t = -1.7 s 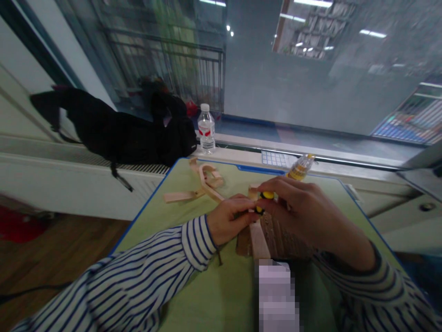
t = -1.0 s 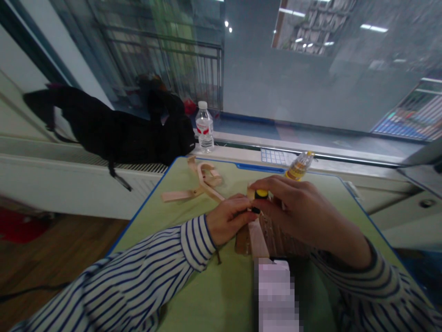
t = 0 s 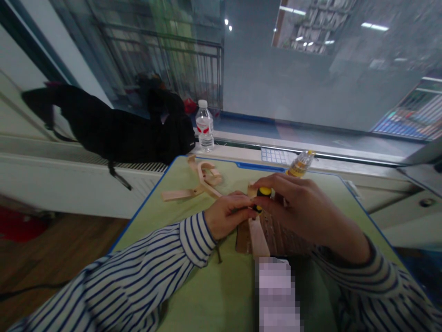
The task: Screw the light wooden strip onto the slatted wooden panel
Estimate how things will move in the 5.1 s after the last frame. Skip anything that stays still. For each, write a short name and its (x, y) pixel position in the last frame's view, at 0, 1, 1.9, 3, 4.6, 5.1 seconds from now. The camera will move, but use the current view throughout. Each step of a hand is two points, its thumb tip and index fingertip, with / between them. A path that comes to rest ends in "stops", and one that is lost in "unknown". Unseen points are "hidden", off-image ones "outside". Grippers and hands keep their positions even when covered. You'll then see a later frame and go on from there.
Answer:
left hand: (258, 214)/(262, 214) (260, 216)/(261, 215) (259, 214)/(257, 208) (247, 217)/(250, 195) unknown
right hand: (258, 200)/(253, 189) (259, 199)/(254, 190) (265, 202)/(251, 188) (270, 204)/(253, 184) (269, 204)/(254, 192) (272, 206)/(255, 185)

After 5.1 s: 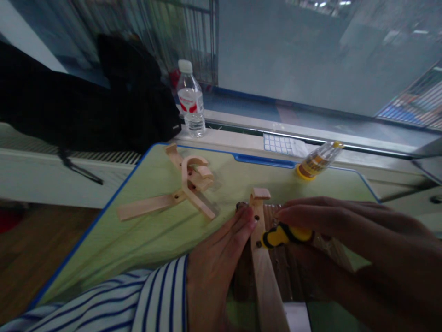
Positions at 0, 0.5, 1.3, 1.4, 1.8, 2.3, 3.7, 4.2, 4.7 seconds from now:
yellow and black screwdriver: (286, 235) (283, 230) (285, 238) (285, 237) (282, 238) (277, 242) (279, 241) (276, 231) (278, 239)
right hand: (301, 255)/(272, 218) (302, 256)/(278, 231) (287, 263)/(289, 248) (289, 263)/(284, 243) (281, 258)/(272, 243) (281, 257)/(252, 223) (288, 261)/(253, 220) (270, 251)/(256, 218) (272, 259)/(252, 227)

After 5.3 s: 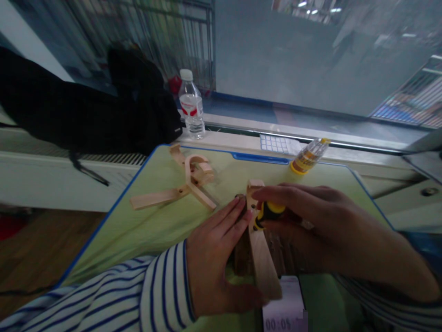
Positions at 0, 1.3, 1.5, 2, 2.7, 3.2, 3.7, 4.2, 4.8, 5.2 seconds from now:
right hand: (271, 225)/(251, 203) (268, 227)/(245, 210) (265, 223)/(246, 206) (272, 224)/(244, 199) (261, 222)/(252, 193) (262, 223)/(254, 197) (277, 221)/(252, 198) (269, 226)/(261, 207) (273, 226)/(259, 208) (276, 224)/(258, 203)

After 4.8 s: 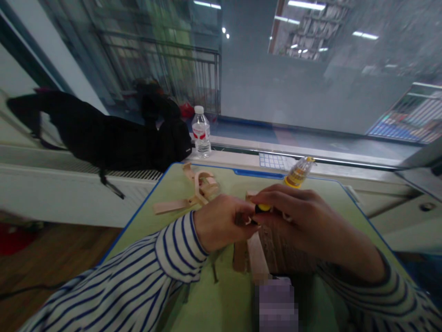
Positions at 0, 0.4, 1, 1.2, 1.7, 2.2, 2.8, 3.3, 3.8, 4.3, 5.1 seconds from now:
right hand: (260, 220)/(251, 209) (263, 219)/(250, 204) (261, 221)/(253, 208) (263, 220)/(253, 208) (260, 222)/(253, 209) (260, 217)/(252, 201) (261, 218)/(254, 206) (263, 218)/(247, 200) (255, 224)/(250, 207) (264, 224)/(248, 205) (258, 221)/(254, 207)

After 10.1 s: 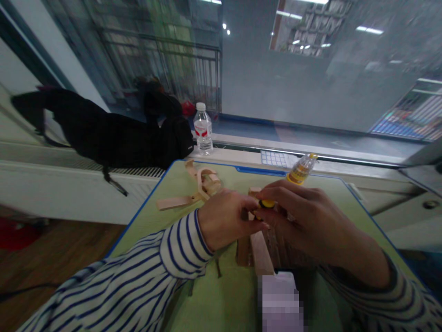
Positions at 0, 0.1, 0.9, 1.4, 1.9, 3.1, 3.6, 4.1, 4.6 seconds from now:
right hand: (262, 213)/(256, 204) (262, 211)/(257, 201) (259, 216)/(255, 201) (269, 215)/(252, 201) (260, 213)/(258, 198) (259, 215)/(256, 201) (259, 217)/(253, 206) (263, 220)/(248, 198) (256, 223)/(252, 208)

